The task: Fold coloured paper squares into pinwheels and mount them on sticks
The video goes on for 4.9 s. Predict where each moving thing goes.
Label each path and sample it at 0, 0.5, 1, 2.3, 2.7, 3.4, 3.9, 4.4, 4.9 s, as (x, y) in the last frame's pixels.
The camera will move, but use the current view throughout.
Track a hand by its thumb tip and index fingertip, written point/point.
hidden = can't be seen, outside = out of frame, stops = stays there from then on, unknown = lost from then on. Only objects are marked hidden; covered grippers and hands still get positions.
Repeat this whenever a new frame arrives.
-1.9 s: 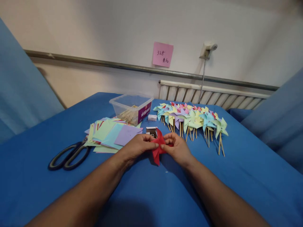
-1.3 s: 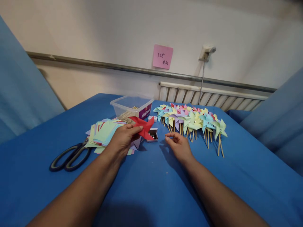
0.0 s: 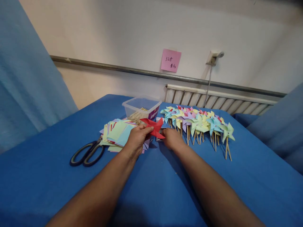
red paper pinwheel: (154, 128) (154, 128) (156, 128) (158, 130) (159, 131) stops
left hand: (155, 128)/(152, 130) (155, 128)/(151, 129) (157, 128)/(153, 131) (159, 130)/(155, 132) (160, 130)/(155, 132) (161, 131)/(157, 133) stops
right hand: (160, 138)/(160, 139) (163, 132)/(163, 135) (170, 150)/(167, 152) (172, 150)/(171, 152) (172, 150)/(170, 150) (171, 149)/(166, 148) (172, 147)/(169, 148) (171, 146)/(168, 146) (171, 146)/(170, 148)

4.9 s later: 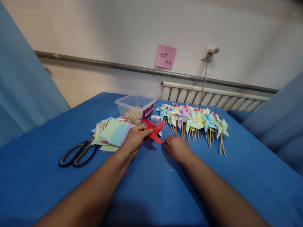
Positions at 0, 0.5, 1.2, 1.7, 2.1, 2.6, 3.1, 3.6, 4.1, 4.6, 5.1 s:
red paper pinwheel: (154, 131) (154, 130) (160, 134) (161, 133) (161, 133) (160, 133) (160, 134) (161, 134) (163, 134) (164, 136) (164, 136)
left hand: (155, 130)/(152, 132) (155, 131)/(153, 131) (162, 135)/(158, 138) (163, 136)/(160, 138) (163, 136)/(160, 138) (162, 135)/(157, 140) (161, 136)/(160, 137) (161, 138)/(162, 137) stops
right hand: (165, 144)/(165, 147) (166, 144)/(166, 146) (165, 137)/(162, 137) (166, 137)/(163, 138) (166, 136)/(164, 137) (166, 137)/(164, 138) (166, 137)/(164, 139) (164, 137)/(165, 138) (163, 137)/(168, 124) (165, 138)/(163, 136) (165, 137)/(166, 136)

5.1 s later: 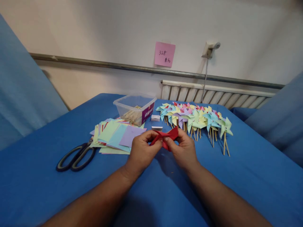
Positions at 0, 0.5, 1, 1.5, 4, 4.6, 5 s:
red paper pinwheel: (165, 137) (163, 136) (163, 136) (161, 131) (167, 147) (166, 148) (158, 138)
left hand: (163, 140)/(163, 139) (163, 135)/(159, 137) (164, 136)/(160, 139) (161, 134)/(164, 137) (167, 148)/(163, 151) (167, 147)/(162, 150) (164, 138)/(161, 142)
right hand: (166, 138)/(166, 137) (167, 134)/(166, 134) (162, 136)/(163, 135) (168, 136)/(165, 136) (128, 101)/(127, 95) (134, 100)/(130, 87) unknown

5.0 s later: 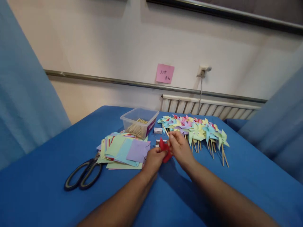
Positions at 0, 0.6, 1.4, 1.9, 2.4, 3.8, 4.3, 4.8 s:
red paper pinwheel: (165, 151) (163, 142) (163, 142) (166, 144) (166, 144) stops
wooden stick: hidden (170, 153) (173, 161) (175, 166) stops
left hand: (171, 151)/(168, 154) (166, 143)/(163, 145) (166, 143)/(163, 144) (168, 145)/(165, 148) (169, 146)/(165, 148) (170, 148)/(167, 150) stops

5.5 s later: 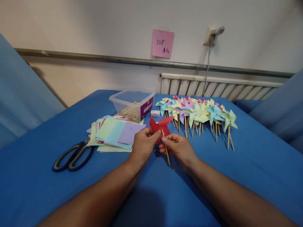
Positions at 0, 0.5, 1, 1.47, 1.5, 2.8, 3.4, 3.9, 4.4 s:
left hand: (162, 132)/(159, 135) (164, 132)/(160, 137) (164, 132)/(160, 137) (164, 132)/(160, 137) (164, 132)/(160, 137) (164, 134)/(161, 137) (165, 134)/(162, 137) (168, 136)/(165, 133) (167, 136)/(165, 135)

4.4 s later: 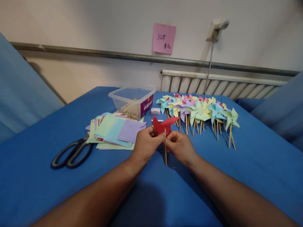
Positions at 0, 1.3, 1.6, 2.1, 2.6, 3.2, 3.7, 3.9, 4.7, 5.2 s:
red paper pinwheel: (164, 127) (168, 130) (168, 130) (168, 128) (167, 131) stops
wooden stick: (166, 148) (168, 151) (168, 150) (168, 151) (171, 154) (166, 153) stops
left hand: (167, 134)/(165, 133) (172, 137)/(170, 135) (171, 138)/(168, 138) (172, 137)/(169, 135) (173, 136)/(169, 134) (172, 135)/(167, 139) (172, 136)/(169, 137) (171, 136)/(169, 137) stops
right hand: (160, 138)/(168, 144) (167, 131)/(169, 132) (167, 131)/(169, 130) (169, 130)/(171, 133) (168, 130)/(167, 132) (170, 131)/(166, 130) (168, 133)/(165, 132) (168, 133)/(166, 132) (168, 132)/(165, 132) (167, 134)/(166, 132)

